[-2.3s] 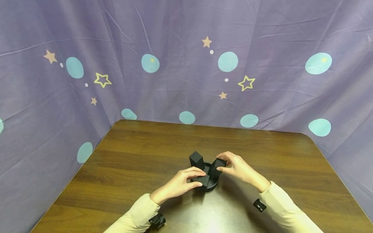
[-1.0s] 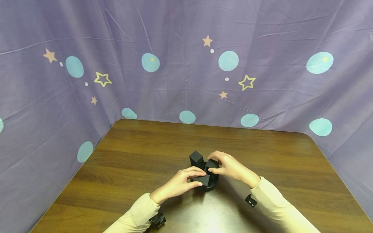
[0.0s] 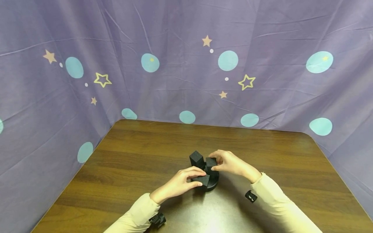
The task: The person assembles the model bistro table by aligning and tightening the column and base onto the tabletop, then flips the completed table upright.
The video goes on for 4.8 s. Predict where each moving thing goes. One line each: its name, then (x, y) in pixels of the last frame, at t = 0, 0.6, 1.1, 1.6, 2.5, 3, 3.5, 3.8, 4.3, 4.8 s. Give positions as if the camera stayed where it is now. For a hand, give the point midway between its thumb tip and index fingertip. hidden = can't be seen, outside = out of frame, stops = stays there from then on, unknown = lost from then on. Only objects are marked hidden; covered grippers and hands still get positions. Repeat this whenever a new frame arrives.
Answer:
black rectangular table leg: (212, 166) (213, 165) (216, 166) (216, 167) (217, 168) (218, 167) (219, 168) stops
left hand: (200, 180) (201, 180) (200, 180) (200, 180) (197, 179) (195, 175) (194, 169) (194, 167) (190, 170) (193, 184)
right hand: (206, 163) (208, 160) (212, 159) (212, 163) (215, 166) (216, 167) (219, 163) (219, 163) (219, 162) (218, 178)

